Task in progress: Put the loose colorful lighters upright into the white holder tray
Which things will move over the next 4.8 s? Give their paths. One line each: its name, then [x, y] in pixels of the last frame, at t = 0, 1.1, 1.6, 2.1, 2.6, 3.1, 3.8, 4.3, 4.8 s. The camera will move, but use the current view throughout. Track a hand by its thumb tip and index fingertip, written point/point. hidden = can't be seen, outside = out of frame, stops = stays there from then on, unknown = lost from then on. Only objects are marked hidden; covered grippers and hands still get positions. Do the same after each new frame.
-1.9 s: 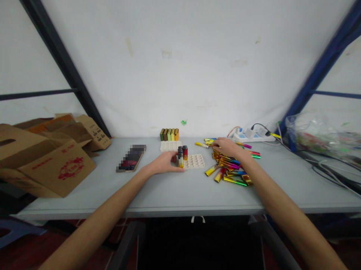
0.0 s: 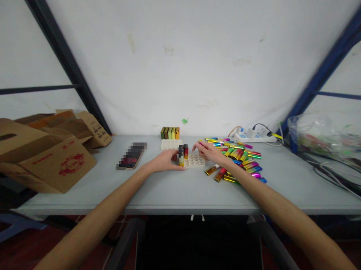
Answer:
magenta and gold lighter: [200, 149] [194, 154] [188, 154] stops
blue and gold lighter: hidden hidden hidden hidden [213, 142] [211, 140] [200, 147] stops
right hand: [195, 144]/[195, 153] [189, 151]/[196, 156] [187, 155]/[191, 156] [200, 144]/[201, 146] [213, 148]/[211, 143] [209, 144]/[209, 143] [197, 144]/[199, 149] [194, 143]/[201, 153] [193, 146]/[200, 153]

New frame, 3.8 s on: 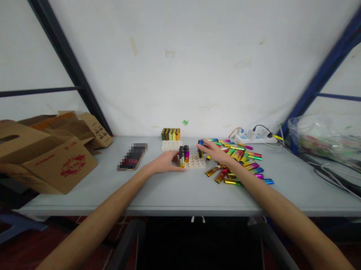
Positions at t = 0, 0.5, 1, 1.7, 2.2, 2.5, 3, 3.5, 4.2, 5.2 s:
blue and gold lighter: [200, 149] [201, 148] [201, 149] [190, 157] [188, 157] stops
blue and gold lighter: hidden hidden hidden hidden hidden hidden [215, 143] [211, 141] [200, 148] [199, 148]
right hand: [197, 145]/[200, 150] [194, 144]/[202, 154] [194, 147]/[201, 154] [189, 152]/[194, 158] [187, 162]/[191, 162] [204, 143]/[204, 146] [214, 143]/[211, 140] [210, 142]/[209, 143] [196, 143]/[196, 150] [193, 146]/[196, 151]

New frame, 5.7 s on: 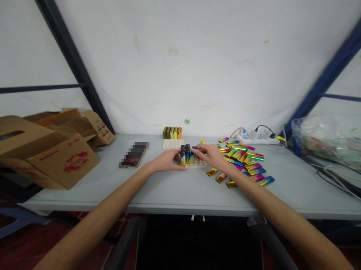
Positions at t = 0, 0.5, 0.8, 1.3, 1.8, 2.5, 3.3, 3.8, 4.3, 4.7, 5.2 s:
magenta and gold lighter: [223, 140] [223, 140] [223, 140] [223, 140] [222, 142] [221, 144] [207, 142] [204, 146] [203, 150] [200, 146] [193, 151]
right hand: [192, 151]/[195, 156] [189, 156]/[195, 160] [188, 158]/[192, 160] [187, 159]/[192, 160] [220, 139]/[219, 137] [218, 146]/[220, 145] [203, 137]/[206, 145] [201, 137]/[204, 151] [200, 143]/[204, 153] [199, 141]/[196, 145] [194, 149]/[194, 148]

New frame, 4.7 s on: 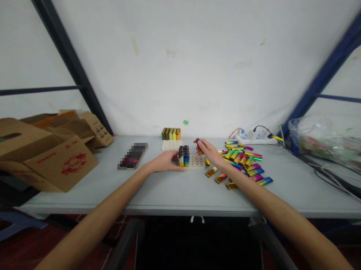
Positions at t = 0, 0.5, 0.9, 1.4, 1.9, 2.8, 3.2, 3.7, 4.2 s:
magenta and gold lighter: [199, 147] [192, 152] [192, 153] [192, 153] [192, 153] [192, 153] [192, 153] [192, 153] hidden
red and gold lighter: hidden hidden hidden [210, 148] [209, 140] [204, 147] [203, 150] [200, 147] [192, 155]
right hand: [198, 142]/[195, 145] [193, 150]/[193, 149] [196, 153]/[194, 149] [210, 150]/[209, 149] [207, 142]/[207, 142] [201, 138]/[205, 150] [201, 145]/[205, 154] [198, 141]/[197, 147] [192, 151]/[196, 154]

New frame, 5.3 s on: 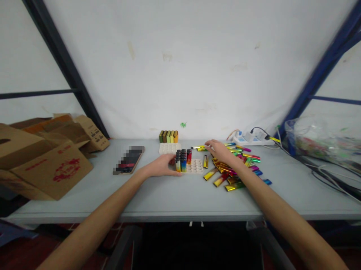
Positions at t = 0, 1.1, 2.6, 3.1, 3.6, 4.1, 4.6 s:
green and gold lighter: [209, 147] [204, 144] [198, 152] [190, 159] stops
right hand: [205, 147]/[204, 146] [203, 141]/[202, 136] [194, 147]/[202, 154] [188, 160]/[193, 162] [204, 147]/[202, 147] [200, 149]/[203, 148] [204, 148]/[202, 149]

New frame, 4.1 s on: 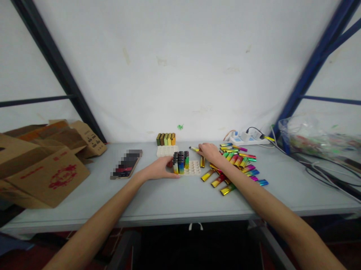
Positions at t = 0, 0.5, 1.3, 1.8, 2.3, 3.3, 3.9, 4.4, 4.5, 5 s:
silver and gold lighter: [196, 149] [198, 150] [198, 146] [199, 149] [196, 149] [187, 165] stops
blue and gold lighter: hidden hidden [226, 145] [226, 145] [226, 145] [226, 145] [225, 145] [225, 146] [225, 146] [215, 138]
right hand: [198, 151]/[200, 150] [202, 150]/[200, 151] [194, 144]/[194, 147] [195, 148]/[202, 154] [193, 147]/[195, 151] [186, 164]/[195, 166] [220, 146]/[219, 143] [219, 147]/[221, 148] [219, 148]/[221, 148] [212, 136]/[209, 136]

